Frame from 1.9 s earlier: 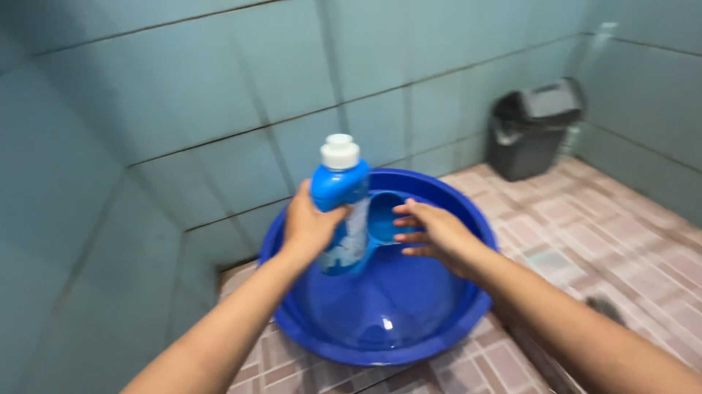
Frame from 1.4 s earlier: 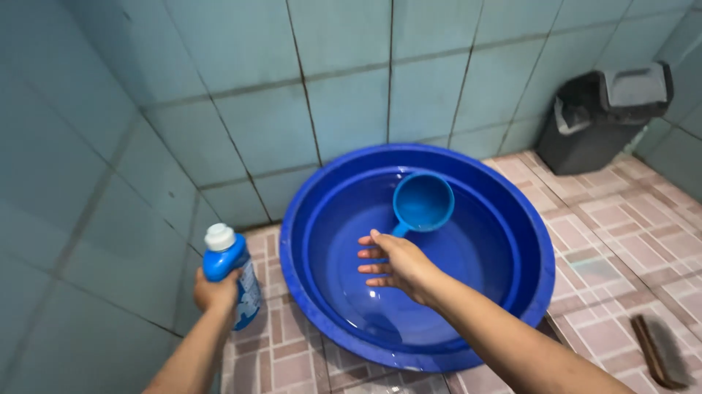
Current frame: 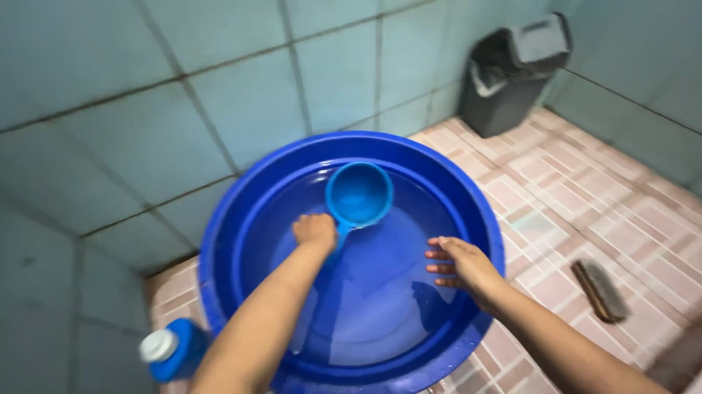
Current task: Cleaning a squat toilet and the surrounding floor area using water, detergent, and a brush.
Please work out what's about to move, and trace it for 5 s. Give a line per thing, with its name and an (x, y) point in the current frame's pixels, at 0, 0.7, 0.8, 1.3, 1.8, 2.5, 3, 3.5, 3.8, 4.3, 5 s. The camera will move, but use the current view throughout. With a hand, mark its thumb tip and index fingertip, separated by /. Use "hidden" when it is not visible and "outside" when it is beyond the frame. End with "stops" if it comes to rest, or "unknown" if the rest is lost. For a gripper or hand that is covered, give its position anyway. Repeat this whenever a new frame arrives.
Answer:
blue plastic water dipper: (358, 197) (352, 208) (362, 219) (440, 216) (543, 209) (611, 196) (649, 205) (640, 211) (701, 265) outside outside
wooden scrub brush: (598, 290) (598, 290) (598, 290) (598, 290) (598, 290) (589, 289) (583, 289) (589, 284) outside outside outside
left hand: (337, 236)/(328, 230) (352, 250)/(350, 254) (358, 261)/(353, 265) (416, 251)/(403, 254) (511, 236)/(499, 241) (570, 223)/(551, 230) (601, 238)/(573, 243) (591, 251)/(561, 251) (645, 309)/(608, 298) outside outside/(699, 328)
right hand: (443, 240)/(430, 246) (491, 238)/(476, 240) (502, 237)/(485, 241) (522, 239)/(510, 241) (516, 221)/(505, 219) (546, 236)/(538, 236) (585, 301)/(595, 292) (569, 289)/(599, 284) outside outside outside

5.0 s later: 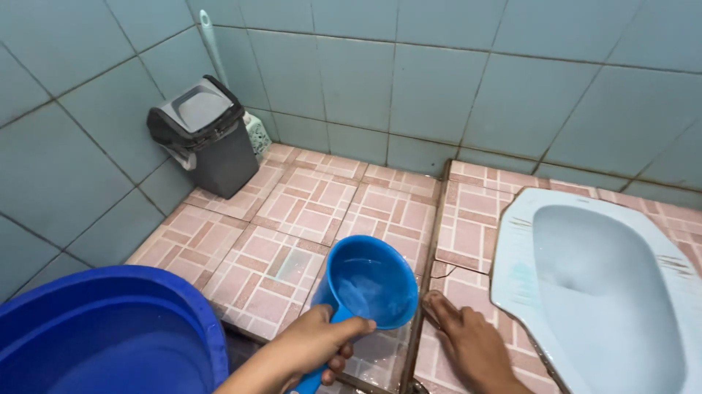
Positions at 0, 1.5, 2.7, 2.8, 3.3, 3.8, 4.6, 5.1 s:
blue plastic water dipper: (367, 286) hidden hidden hidden outside stops
wooden scrub brush: (442, 314) (506, 309) (471, 339) (494, 336) (469, 350) (463, 359) outside (557, 372)
left hand: (370, 324)/(352, 332) (70, 373)/(62, 342) (320, 338)/(292, 328) (317, 342)/(297, 323) (309, 368)/(305, 346) (438, 328)/(432, 316) outside/(587, 377) (492, 381)/(518, 356)
right hand: (439, 317)/(435, 295) (498, 321)/(499, 291) (465, 358)/(467, 322) (484, 353)/(488, 319) (461, 357)/(471, 330) (464, 380)/(468, 340) outside (543, 392)/(538, 351)

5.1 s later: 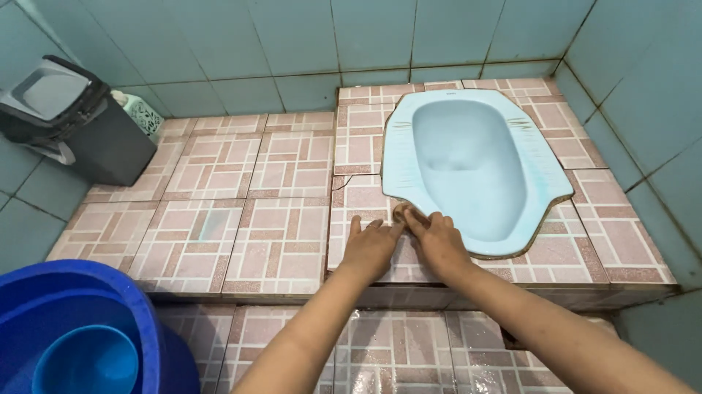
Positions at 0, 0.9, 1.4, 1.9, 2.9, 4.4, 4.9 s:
wooden scrub brush: (409, 218) (609, 257) (609, 238) (562, 209) (422, 236) (342, 203) (337, 218)
left hand: (380, 249)/(398, 224) (442, 245)/(434, 245) (443, 257)/(438, 224) (421, 244)/(410, 212) (379, 234)/(371, 218) (292, 238)/(285, 226) (280, 211)/(279, 202)
right hand: (412, 240)/(406, 212) (598, 242)/(599, 281) (601, 237)/(606, 249) (550, 221)/(572, 194) (442, 252)/(415, 225) (327, 195)/(337, 208) (343, 236)/(331, 203)

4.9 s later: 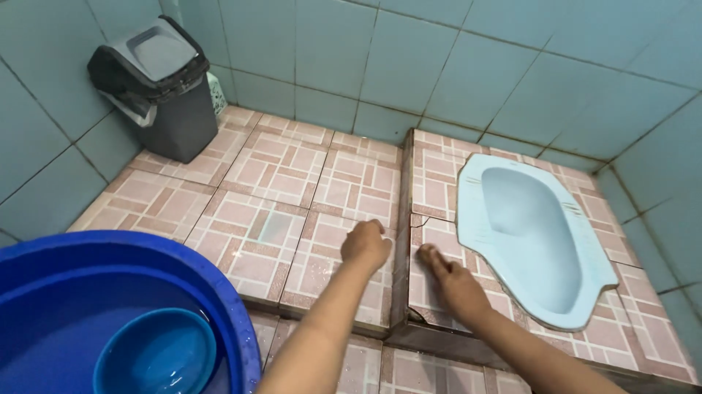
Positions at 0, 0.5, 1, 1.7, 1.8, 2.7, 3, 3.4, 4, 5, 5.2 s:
wooden scrub brush: (432, 262) (437, 268) (435, 211) (435, 166) (427, 197) (459, 174) (467, 236) (459, 203) (452, 167) (455, 137) (416, 155)
left hand: (386, 242)/(381, 232) (402, 230)/(398, 235) (389, 215)/(382, 220) (388, 201)/(380, 204) (391, 201)/(381, 200) (411, 206)/(403, 201) (410, 204)/(403, 201) (409, 204)/(402, 199) (405, 203)/(399, 199) (365, 199)/(359, 196) (365, 203)/(358, 199)
right hand: (434, 280)/(430, 245) (451, 288)/(421, 259) (441, 229)/(421, 202) (442, 182)/(428, 162) (454, 213)/(423, 191) (462, 183)/(444, 173) (484, 248)/(461, 218) (478, 219)/(454, 195) (460, 174)/(446, 161) (456, 151)/(449, 131) (415, 146)/(408, 161)

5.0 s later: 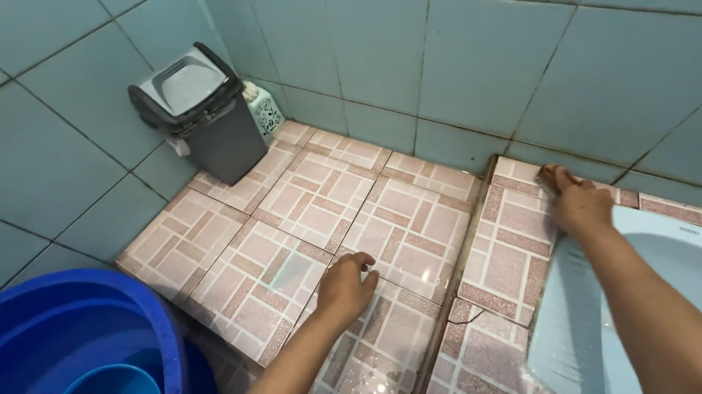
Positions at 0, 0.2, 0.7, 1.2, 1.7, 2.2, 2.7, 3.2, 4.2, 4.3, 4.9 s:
wooden scrub brush: (554, 181) (470, 211) (562, 196) (654, 204) outside outside outside outside outside outside outside
left hand: (374, 273)/(369, 264) (372, 277)/(368, 267) (390, 275)/(385, 264) (429, 276)/(424, 265) (455, 282)/(450, 268) (470, 284)/(464, 271) (483, 292)/(477, 278) (478, 284)/(474, 268) (544, 352)/(539, 334) (560, 362)/(553, 346) (577, 379)/(568, 359)
right hand: (551, 202)/(544, 169) (466, 202)/(461, 215) (564, 212)/(556, 184) (656, 213)/(642, 194) outside outside outside outside outside outside outside

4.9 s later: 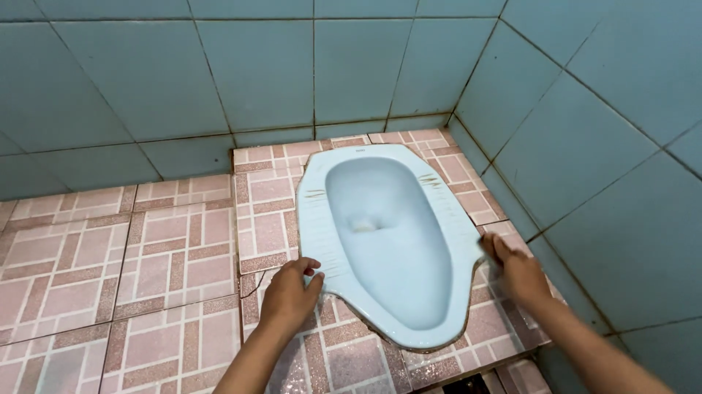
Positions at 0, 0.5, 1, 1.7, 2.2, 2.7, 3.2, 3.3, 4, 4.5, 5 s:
wooden scrub brush: (494, 250) (521, 287) (515, 289) (514, 273) (471, 312) (304, 324) (274, 294) (251, 284) (210, 346) (244, 233) (171, 272)
left hand: (319, 276)/(315, 267) (313, 272)/(309, 264) (301, 275)/(297, 267) (292, 282)/(287, 273) (266, 283)/(264, 274) (239, 298)/(233, 287) (143, 388)/(137, 370) (143, 386)/(138, 382) (157, 380)/(142, 363) (156, 366)/(134, 336) outside
right hand: (503, 269)/(494, 232) (528, 311)/(522, 271) (518, 314)/(518, 271) (516, 298)/(516, 255) (469, 324)/(460, 283) (329, 345)/(302, 309) (294, 308)/(257, 289) (275, 301)/(241, 280) (229, 347)/(184, 353) (267, 250)/(234, 226) (192, 284)/(167, 266)

